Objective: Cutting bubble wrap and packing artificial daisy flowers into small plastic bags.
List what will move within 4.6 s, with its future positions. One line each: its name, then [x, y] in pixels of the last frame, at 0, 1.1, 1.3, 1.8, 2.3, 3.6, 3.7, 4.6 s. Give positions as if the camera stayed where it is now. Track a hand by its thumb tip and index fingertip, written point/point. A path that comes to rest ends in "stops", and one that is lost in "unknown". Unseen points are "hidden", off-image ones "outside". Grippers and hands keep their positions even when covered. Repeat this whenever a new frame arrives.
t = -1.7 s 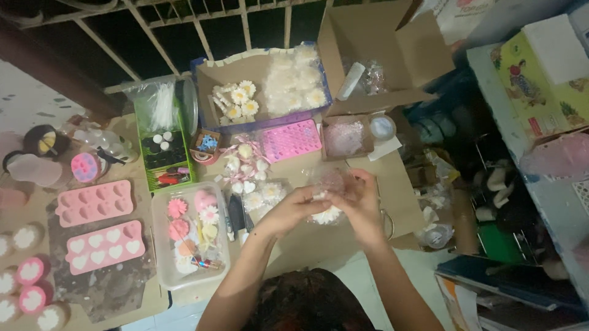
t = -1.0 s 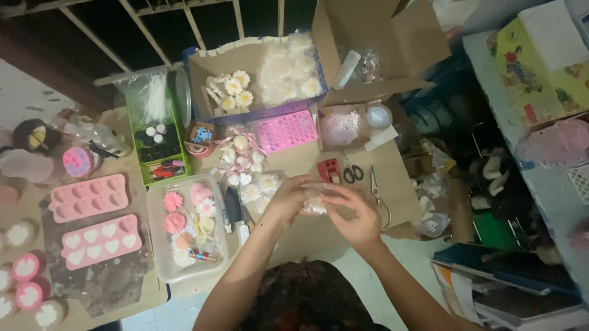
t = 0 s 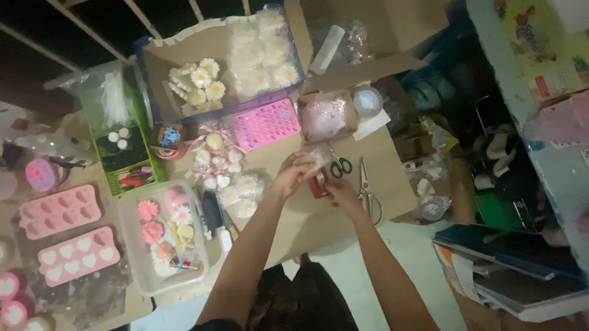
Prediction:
white daisy in bubble wrap: [318, 158] [323, 151] [331, 142] [341, 137] [324, 138] [252, 181] [248, 179] [220, 159]
left hand: [310, 167]/[308, 154] [321, 163]/[313, 143] [329, 160]/[320, 132] [335, 156]/[331, 123] [328, 149]/[313, 124] [265, 183]/[260, 178] [264, 177]/[256, 172] [211, 173]/[206, 165]
right hand: [325, 181]/[323, 185] [321, 213]/[323, 219] [354, 194]/[353, 197] [353, 163]/[356, 170] [340, 160]/[342, 163] [294, 171]/[293, 163] [287, 135]/[281, 127] [274, 137]/[282, 128]

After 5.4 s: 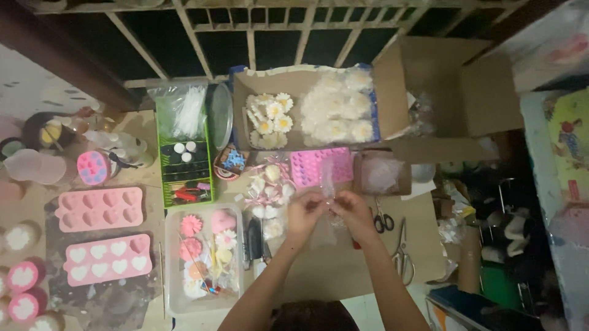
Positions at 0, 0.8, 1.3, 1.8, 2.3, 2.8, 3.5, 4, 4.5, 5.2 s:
clear bubble wrap strip: [328, 202] [295, 229] [283, 205] [255, 195] [256, 180] [312, 221] [345, 266] [354, 266] [370, 244] [373, 247]
white daisy with yellow center: hidden hidden hidden [288, 102] [277, 107] [337, 201] [349, 247] [355, 240] [369, 253] [369, 263]
left hand: [329, 204]/[325, 195] [294, 226]/[299, 227] [284, 216]/[285, 204] [248, 195]/[252, 184] [253, 200]/[237, 163] [306, 231]/[317, 188] [334, 233]/[349, 219] [354, 247]/[361, 222] [368, 268]/[373, 234] [363, 253]/[370, 243]
right hand: [332, 204]/[331, 199] [309, 213]/[304, 167] [281, 175]/[278, 154] [276, 96]/[280, 101] [287, 113]/[290, 121] [351, 211]/[346, 203] [360, 250]/[365, 239] [371, 291]/[369, 289] [384, 256]/[388, 256] [384, 246]/[394, 210]

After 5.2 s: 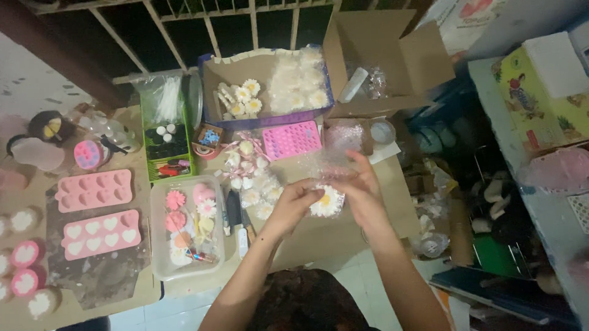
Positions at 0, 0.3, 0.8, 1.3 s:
clear bubble wrap strip: [329, 187] [323, 194] [336, 204] [316, 181]
white daisy with yellow center: [326, 201] [323, 198] [336, 204] [316, 182]
left hand: [320, 193]/[328, 187] [320, 187]/[325, 186] [330, 193]/[343, 188] [315, 197]/[310, 177]
right hand: [336, 182]/[344, 152] [334, 190]/[344, 168] [348, 221]/[344, 213] [357, 204]/[353, 199]

